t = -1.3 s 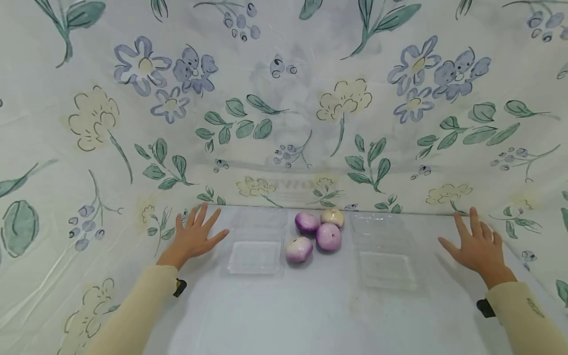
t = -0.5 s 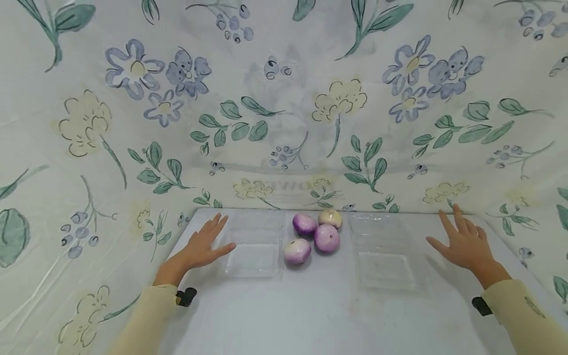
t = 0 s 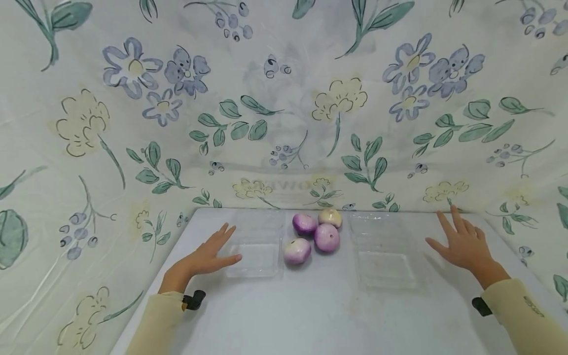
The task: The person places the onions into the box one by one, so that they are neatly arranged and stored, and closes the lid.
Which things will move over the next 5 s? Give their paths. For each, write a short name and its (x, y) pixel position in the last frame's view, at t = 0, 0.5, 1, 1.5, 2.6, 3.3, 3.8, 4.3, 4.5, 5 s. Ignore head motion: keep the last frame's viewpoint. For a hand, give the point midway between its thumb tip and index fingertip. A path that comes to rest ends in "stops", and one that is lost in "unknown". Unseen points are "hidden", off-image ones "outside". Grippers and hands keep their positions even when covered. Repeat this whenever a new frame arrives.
right hand: (415, 224) (410, 219) (392, 209) (378, 205) (327, 212) (297, 224) (286, 229) (275, 235) (274, 239) (273, 246)

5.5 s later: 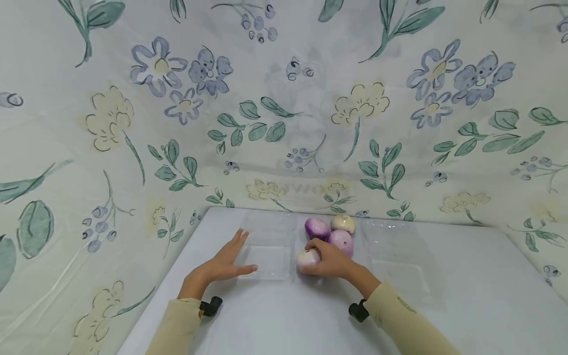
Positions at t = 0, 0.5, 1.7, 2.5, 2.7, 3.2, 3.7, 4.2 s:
white and purple onion: (309, 259) (310, 264) (313, 268) (315, 250) (316, 245) (310, 238) (296, 235) (286, 234)
right hand: (288, 257) (288, 264) (291, 268) (292, 251) (292, 247) (286, 238) (273, 235) (264, 234)

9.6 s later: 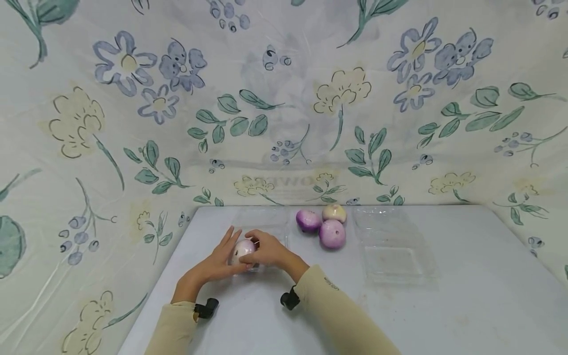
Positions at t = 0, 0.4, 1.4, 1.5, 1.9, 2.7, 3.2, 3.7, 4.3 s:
right hand: (229, 247) (231, 245) (238, 235) (240, 233) (243, 231) (249, 223) (255, 220) (262, 218) (264, 216)

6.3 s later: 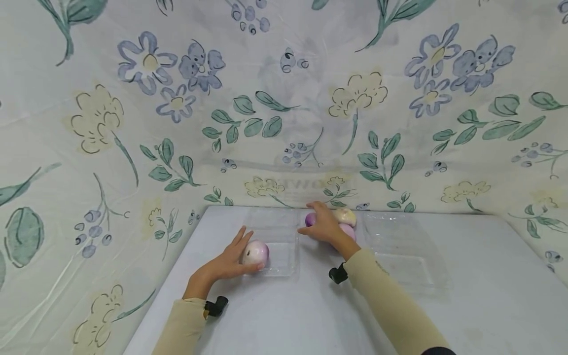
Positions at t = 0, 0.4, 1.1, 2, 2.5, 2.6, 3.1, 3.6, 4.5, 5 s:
round pink onion: (343, 237) (345, 237) (349, 236) (352, 237) stops

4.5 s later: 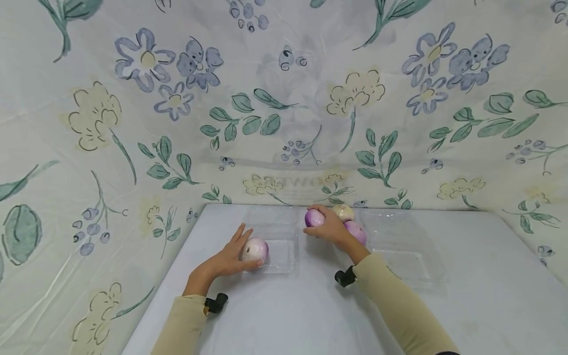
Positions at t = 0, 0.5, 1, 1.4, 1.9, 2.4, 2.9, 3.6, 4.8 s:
deep purple onion: (315, 219) (312, 217) (305, 218) (297, 221) (288, 228) (284, 234) (282, 239) (278, 243) (279, 247)
right hand: (291, 219) (287, 216) (282, 218) (276, 220) (268, 227) (263, 232) (261, 238) (258, 242) (259, 244)

